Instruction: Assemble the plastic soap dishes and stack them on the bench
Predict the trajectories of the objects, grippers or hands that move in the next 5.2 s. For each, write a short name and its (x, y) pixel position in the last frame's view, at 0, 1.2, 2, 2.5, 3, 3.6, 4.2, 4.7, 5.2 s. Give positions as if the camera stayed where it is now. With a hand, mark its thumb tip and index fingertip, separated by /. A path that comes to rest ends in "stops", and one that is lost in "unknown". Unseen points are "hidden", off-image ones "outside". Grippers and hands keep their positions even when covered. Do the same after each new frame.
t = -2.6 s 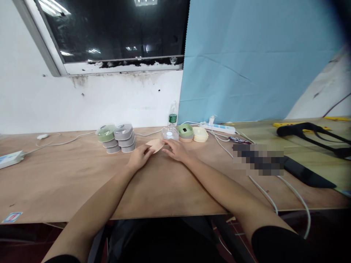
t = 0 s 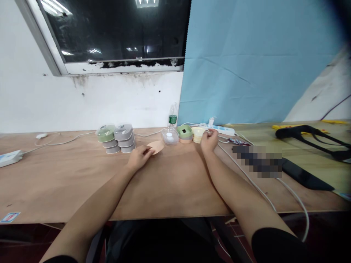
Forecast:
peach soap dish base: (156, 147) (188, 127) (183, 128) stops
grey soap dish base: (123, 133) (123, 133) (123, 133) (123, 133) (124, 133) (144, 137) (159, 155) (157, 157) (156, 159)
clear soap dish lid: (123, 129) (123, 129) (123, 129) (123, 129) (123, 129) (144, 133) (159, 153) (157, 153) (147, 144)
left hand: (153, 151)/(152, 150) (155, 156)/(156, 155) (155, 156)/(155, 154) (134, 141)/(124, 129) (129, 141)/(125, 130) (143, 147)/(142, 136) (158, 169)/(157, 153) (154, 159)/(152, 146) (136, 140)/(142, 143)
right hand: (206, 133)/(208, 130) (188, 134)/(190, 132) (184, 136)/(187, 127) (183, 137)/(187, 127) (183, 138)/(185, 128) (182, 136)/(182, 128) (166, 152)/(164, 144) (164, 156)/(162, 144) (162, 151)/(157, 147)

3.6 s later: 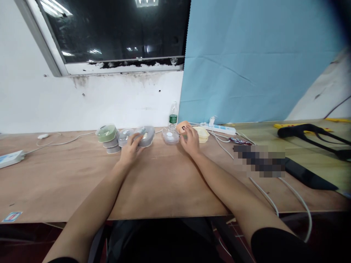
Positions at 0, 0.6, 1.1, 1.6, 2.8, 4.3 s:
grey soap dish base: (144, 137) (159, 155) (158, 157) (157, 159) (158, 156) (164, 129)
clear soap dish lid: (144, 133) (159, 152) (157, 153) (147, 144) (170, 134) (171, 135)
left hand: (144, 147)/(142, 136) (159, 169)/(158, 152) (155, 158)/(152, 146) (137, 140)/(143, 143) (158, 168)/(157, 151) (146, 144)/(147, 143)
right hand: (183, 136)/(182, 128) (166, 152)/(164, 144) (165, 156)/(162, 143) (163, 151)/(158, 147) (167, 146)/(166, 137) (169, 143)/(170, 140)

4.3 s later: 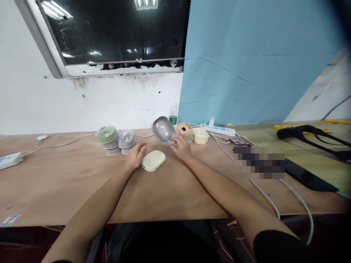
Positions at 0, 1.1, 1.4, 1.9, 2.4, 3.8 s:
grey soap dish base: (164, 130) (182, 127) stops
cream soap dish insert: (154, 160) (156, 157) (153, 148) (153, 151) (195, 118) (198, 131)
left hand: (145, 146)/(147, 144) (158, 167)/(156, 154) (150, 147)/(154, 148) (143, 142)/(157, 146) (137, 140)/(153, 147) (141, 145)/(136, 137)
right hand: (169, 144)/(170, 141) (181, 141)/(179, 140) (170, 149)/(166, 145) (168, 151)/(164, 150) (197, 132)/(196, 130) (199, 135)/(199, 132)

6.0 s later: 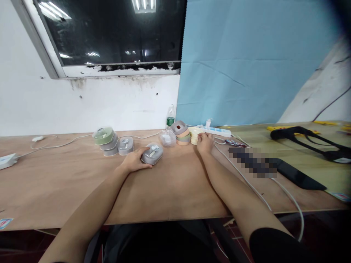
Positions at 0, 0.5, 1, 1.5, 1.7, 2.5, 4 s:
clear soap dish lid: (153, 150) (154, 151) (148, 150) (157, 140) (161, 143) (167, 136) (167, 136)
left hand: (151, 167)/(149, 148) (152, 166)/(149, 148) (148, 155)/(143, 145) (153, 154)/(147, 142) (157, 157)/(153, 144) (152, 158)/(146, 148) (150, 152)/(149, 146)
right hand: (199, 137)/(199, 136) (197, 136)/(198, 132) (171, 146)/(168, 143) (153, 159)/(150, 147) (156, 158)/(152, 150) (173, 139)/(169, 135) (163, 149)/(159, 142)

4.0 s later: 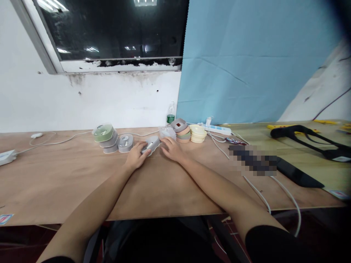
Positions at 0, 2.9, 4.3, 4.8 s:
left hand: (149, 150)/(149, 144) (140, 142)/(143, 149) stops
right hand: (163, 147)/(159, 140) (212, 134)/(214, 134) (206, 132)/(209, 132) (203, 132)/(204, 131)

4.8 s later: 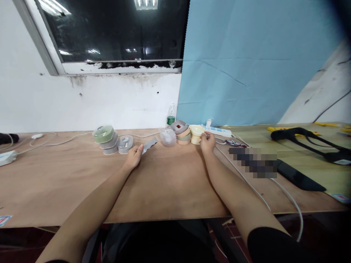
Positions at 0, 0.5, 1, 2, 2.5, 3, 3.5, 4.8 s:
grey soap dish base: (149, 145) (148, 145) (149, 145) (151, 145) (155, 137) (176, 125) stops
grey soap dish with clear lid: (126, 144) (126, 144) (126, 144) (126, 144) (126, 144) (126, 144) (126, 142) (154, 158)
left hand: (142, 145)/(144, 152) (142, 145)/(146, 150) (142, 145)/(145, 151) (142, 145)/(147, 150) (131, 139)/(146, 145) (146, 148)/(145, 151) (138, 147)/(136, 142) (149, 152)/(148, 147)
right hand: (203, 134)/(204, 132) (199, 132)/(209, 129) (196, 134)/(208, 129) (161, 153)/(157, 144) (167, 144)/(166, 142) (177, 128)/(176, 127) (173, 132)/(171, 129) (161, 165)/(158, 149)

